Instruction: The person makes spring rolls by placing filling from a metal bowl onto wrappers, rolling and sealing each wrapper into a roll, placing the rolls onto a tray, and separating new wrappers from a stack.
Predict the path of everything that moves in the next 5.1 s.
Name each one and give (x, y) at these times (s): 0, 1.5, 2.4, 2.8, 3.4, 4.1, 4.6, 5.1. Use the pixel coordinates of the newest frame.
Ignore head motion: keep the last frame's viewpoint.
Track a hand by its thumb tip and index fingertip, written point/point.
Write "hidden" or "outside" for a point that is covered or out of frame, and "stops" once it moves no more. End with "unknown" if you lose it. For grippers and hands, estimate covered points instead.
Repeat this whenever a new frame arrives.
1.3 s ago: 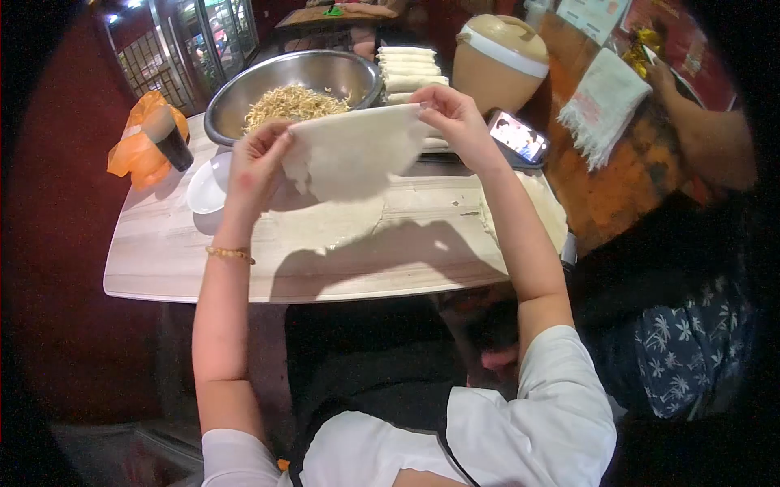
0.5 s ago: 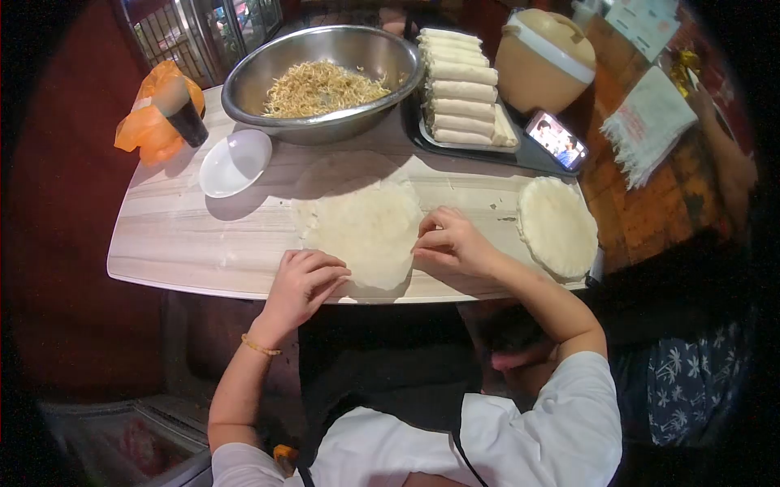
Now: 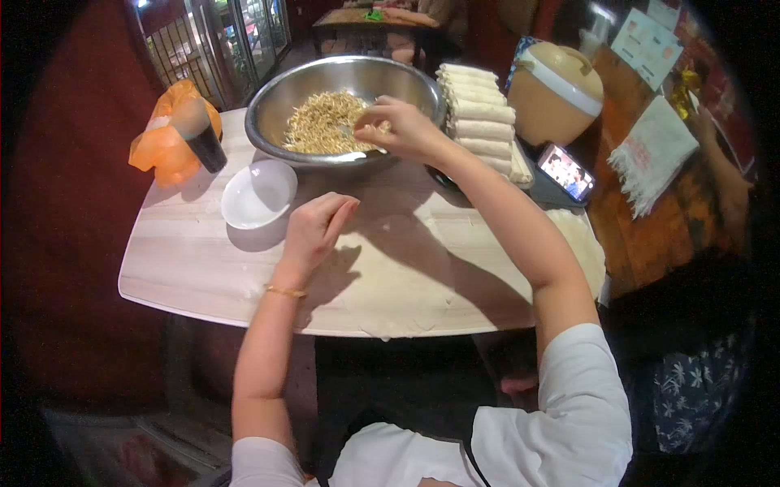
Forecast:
handful of bean sprout filling: hidden (366, 145) (360, 105) (376, 214) (390, 246) (386, 249) stops
left hand: (358, 215)/(357, 210) (345, 201)/(334, 216) (344, 203)/(333, 216) (334, 198)/(330, 210) (389, 263)/(383, 226) (381, 269)/(377, 233) (345, 211)/(339, 180) (345, 218)/(342, 188)
right hand: (359, 134)/(361, 125) (369, 157)/(355, 152) (365, 122)/(350, 112) (387, 230)/(366, 211) (409, 257)/(393, 234) (407, 246)/(399, 230) (342, 141)/(340, 124) (352, 150)/(350, 148)

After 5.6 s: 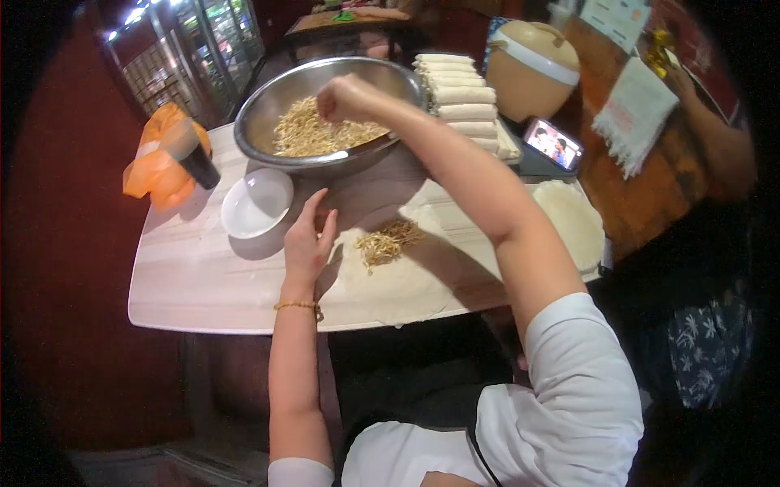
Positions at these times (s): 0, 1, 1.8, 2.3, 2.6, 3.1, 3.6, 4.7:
pinch of bean sprout filling: (330, 114) (396, 235) hidden hidden hidden hidden hidden hidden
left hand: (333, 211)/(324, 189) (396, 259)/(378, 212) (409, 249)/(397, 204) (385, 233)/(374, 199) (385, 227)/(380, 213) (324, 226)/(305, 231) (333, 219)/(330, 229) (379, 262)/(369, 244)
right hand: (330, 116)/(322, 113) (402, 252)/(382, 221) (417, 242)/(406, 217) (417, 212)/(412, 197) (407, 212)/(407, 208) (417, 197)/(428, 193) (418, 190)/(421, 201) (418, 249)/(408, 226)

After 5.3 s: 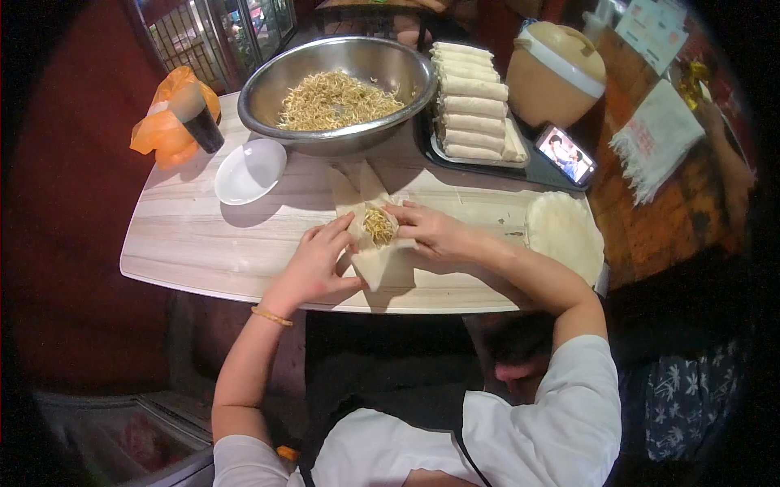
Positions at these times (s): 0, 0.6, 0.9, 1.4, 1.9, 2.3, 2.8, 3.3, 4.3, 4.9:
thin round spring roll wrapper: (378, 243) (370, 226) (364, 224) (362, 234) (363, 214) (364, 212) (359, 209) (366, 208) (359, 196) (355, 197)
thin round spring roll wrapper: (362, 190) (358, 187) (352, 188) (355, 192) (353, 183) (355, 177) (343, 188) (348, 183) hidden hidden
left hand: (356, 269)/(355, 246) (351, 213)/(345, 199) (346, 206)/(339, 180) (374, 256)/(362, 196) (360, 217)/(360, 210) (360, 200)/(353, 201) (374, 235)/(367, 210) (361, 225)/(363, 198) (351, 199)/(347, 193) (351, 201)/(341, 197)
right hand: (405, 248)/(383, 230) (369, 206)/(369, 192) (367, 206)/(359, 177) (388, 245)/(380, 230) (376, 213)/(380, 204) (364, 201)/(370, 197) (367, 193)/(369, 183) (379, 218)/(373, 196) (372, 196)/(371, 182) (373, 197)/(375, 191)

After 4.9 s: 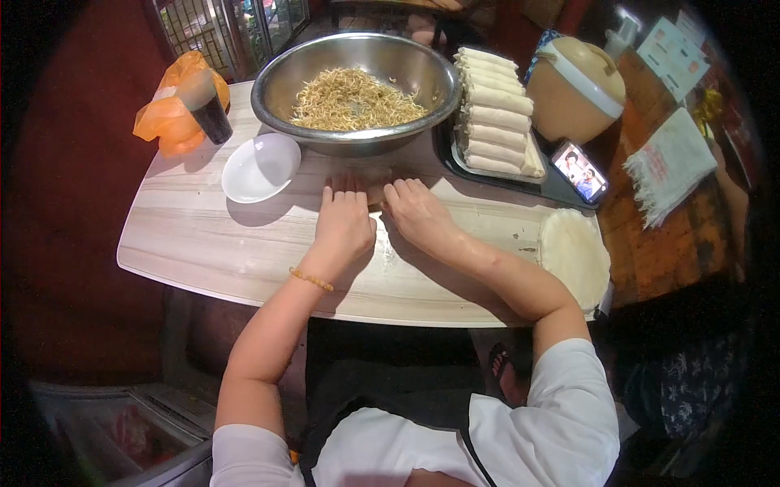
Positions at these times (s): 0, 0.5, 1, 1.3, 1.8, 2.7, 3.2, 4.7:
thin round spring roll wrapper: (375, 205) (360, 185) (337, 185) (239, 159) (251, 163) (418, 217) (411, 288) (419, 287)
left hand: (369, 206)/(358, 202) (347, 203)/(332, 187) (296, 250)/(275, 219) (293, 255)/(273, 230) (290, 255)/(270, 222) (368, 280)/(373, 253) (396, 302)/(408, 277) (418, 272)/(412, 272)
right hand: (392, 204)/(394, 198) (377, 192)/(376, 176) (332, 193)/(349, 177) (235, 166)/(251, 153) (249, 169)/(259, 154) (425, 225)/(433, 213) (421, 316)/(423, 278) (431, 290)/(436, 277)

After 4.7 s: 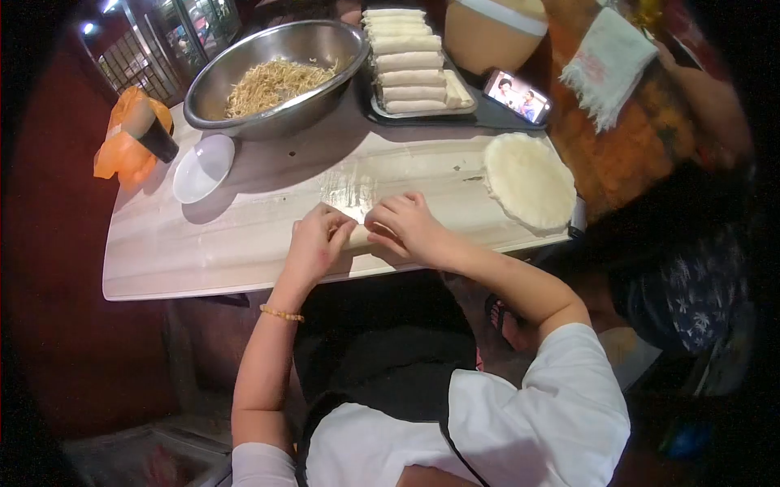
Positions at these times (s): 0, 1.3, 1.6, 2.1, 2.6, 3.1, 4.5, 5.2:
thin round spring roll wrapper: (362, 237) (421, 137) (466, 43) (421, 47) (433, 72) (433, 72) hidden hidden
thin round spring roll wrapper: hidden hidden hidden hidden hidden (538, 177) (552, 142) (511, 190)
thin round spring roll wrapper: hidden hidden hidden hidden hidden hidden (553, 146) (508, 193)
left hand: (353, 221)/(350, 223) (317, 142)/(310, 127) (324, 144)/(319, 130) (322, 146)/(321, 137) (323, 144)/(318, 132) (364, 155)/(369, 133) (509, 225)/(524, 201) (480, 207)/(478, 212)
right hand: (371, 235)/(373, 221) (427, 139)/(431, 127) (466, 37)/(472, 40) (425, 46)/(425, 46) (457, 69)/(457, 69) (526, 205)/(533, 197) (583, 127)/(585, 126) (502, 209)/(499, 200)

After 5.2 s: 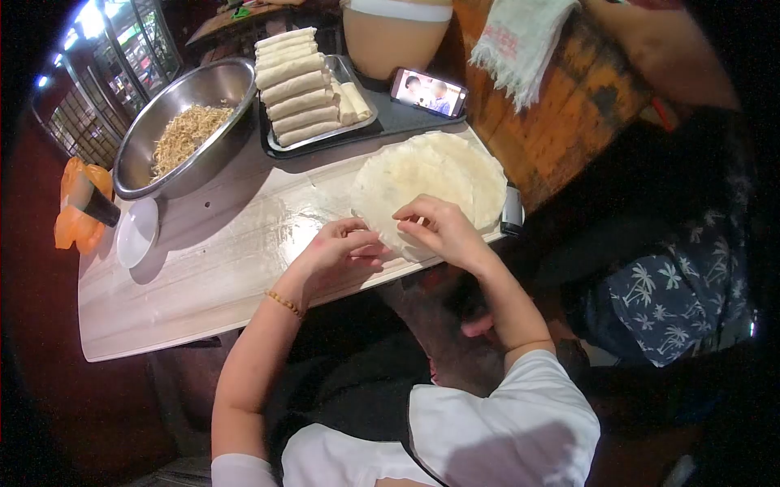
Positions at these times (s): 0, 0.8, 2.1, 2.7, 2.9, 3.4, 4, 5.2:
thin round spring roll wrapper: (412, 201) (409, 200) (407, 203) (386, 199) (371, 187) (437, 169) (445, 163) (433, 185)
thin round spring roll wrapper: (408, 206) (404, 206) (378, 229) (373, 219) (367, 222) (360, 215) (338, 214) (228, 229)
left hand: (375, 228)/(380, 233) (389, 228)/(385, 225) (341, 216)/(337, 205) (377, 226)/(359, 197) (354, 195)/(346, 185) (311, 195)/(311, 199) (317, 193)/(286, 161) (185, 211)/(185, 221)
right hand: (403, 224)/(400, 215) (396, 228)/(395, 221) (435, 189)/(434, 174) (391, 219)/(385, 200) (386, 207)/(383, 191) (478, 151)/(476, 155) (464, 115)/(458, 110) (240, 190)/(240, 174)

